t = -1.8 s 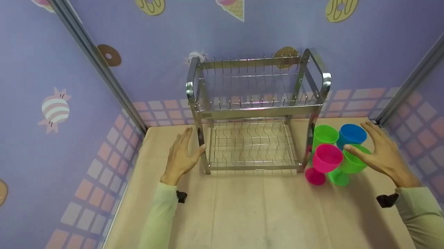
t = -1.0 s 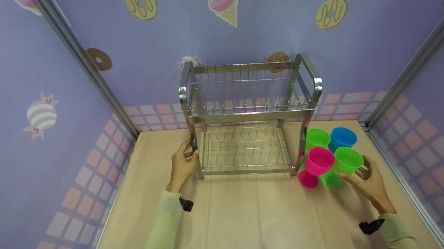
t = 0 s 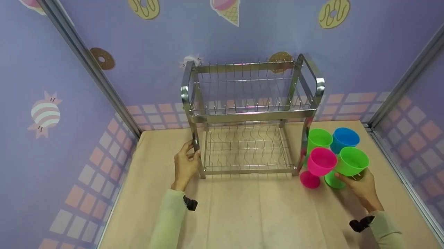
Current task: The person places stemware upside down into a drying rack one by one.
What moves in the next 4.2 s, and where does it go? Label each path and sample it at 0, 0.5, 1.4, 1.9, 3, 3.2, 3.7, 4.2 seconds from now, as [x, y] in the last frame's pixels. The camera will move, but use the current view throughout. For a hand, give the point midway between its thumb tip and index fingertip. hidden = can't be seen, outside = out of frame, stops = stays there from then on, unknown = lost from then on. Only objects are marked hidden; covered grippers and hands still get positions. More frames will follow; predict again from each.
green plastic goblet: [348, 165] [364, 157] [335, 145] [307, 148] [280, 151] [279, 151] [275, 151] [275, 148]
left hand: [196, 143] [196, 145] [201, 143] [228, 146] [253, 148] [255, 149] [255, 149] [250, 148]
right hand: [341, 164] [356, 156] [337, 147] [309, 148] [281, 148] [279, 149] [277, 146] [282, 158]

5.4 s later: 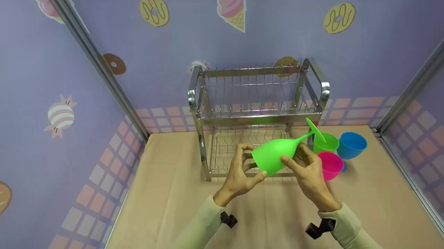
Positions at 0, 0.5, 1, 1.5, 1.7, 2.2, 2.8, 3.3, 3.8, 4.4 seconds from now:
green plastic goblet: [282, 151] [286, 139] [291, 112] [296, 79] [296, 67] [296, 60] [295, 71] [295, 74] stops
left hand: [258, 157] [225, 143] [199, 141] [200, 144] [200, 145] stops
right hand: [283, 146] [286, 133] [285, 109] [289, 76] [290, 64] [290, 54] [288, 69] [289, 71] [293, 63] [321, 80]

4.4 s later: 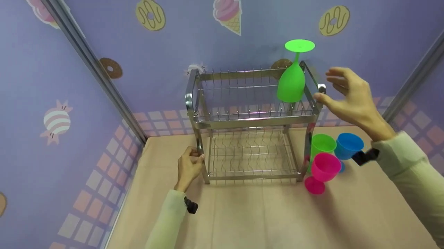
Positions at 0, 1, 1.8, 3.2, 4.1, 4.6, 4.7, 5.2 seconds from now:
pink plastic goblet: [323, 172] [323, 172] [323, 171] [325, 166] [297, 163] [285, 165] [284, 165] [281, 165]
left hand: [199, 152] [200, 152] [200, 152] [198, 149] [243, 161] [260, 163] stops
right hand: [317, 82] [342, 152] [322, 170] [324, 166] [296, 163] [283, 165] stops

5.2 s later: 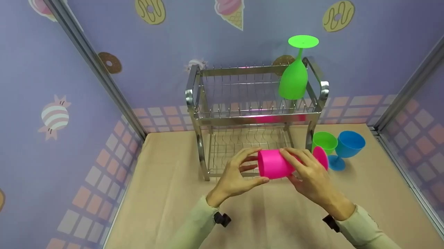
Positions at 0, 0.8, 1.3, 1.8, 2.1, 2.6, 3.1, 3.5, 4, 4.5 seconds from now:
pink plastic goblet: [283, 163] [281, 155] [281, 157] [284, 144] [285, 124] [275, 86] [270, 66] [266, 69] [266, 72] [266, 74]
left hand: [263, 160] [259, 161] [260, 162] [238, 153] [216, 148] [200, 148] stops
right hand: [281, 163] [291, 158] [284, 151] [286, 136] [286, 118] [272, 81] [264, 61] [260, 65] [261, 68] [262, 69]

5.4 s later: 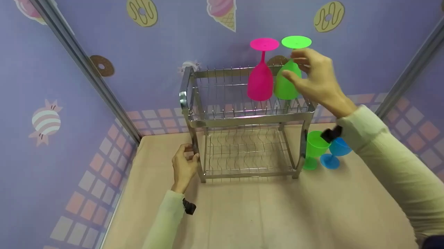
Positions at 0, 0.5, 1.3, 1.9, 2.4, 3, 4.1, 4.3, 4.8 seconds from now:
blue plastic goblet: [338, 149] [338, 149] [338, 149] [339, 149] [340, 149] [351, 143] [306, 160] [299, 158] [280, 159]
left hand: [194, 148] [195, 149] [195, 149] [194, 149] [194, 149] [194, 148] [223, 150] [230, 151] [249, 155]
right hand: [284, 62] [345, 82] [358, 133] [339, 145] [337, 147] [347, 137] [316, 141] [303, 143] [281, 153]

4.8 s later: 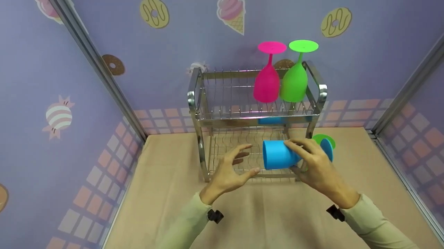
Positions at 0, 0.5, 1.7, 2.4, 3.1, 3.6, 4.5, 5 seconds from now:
blue plastic goblet: [288, 154] [281, 159] [278, 157] [278, 157] [276, 127] [259, 97] [239, 73] [237, 77]
left hand: [253, 155] [257, 156] [255, 161] [255, 163] [220, 147] [200, 147] stops
right hand: [285, 154] [278, 159] [286, 157] [284, 153] [280, 120] [258, 91] [235, 66] [233, 71]

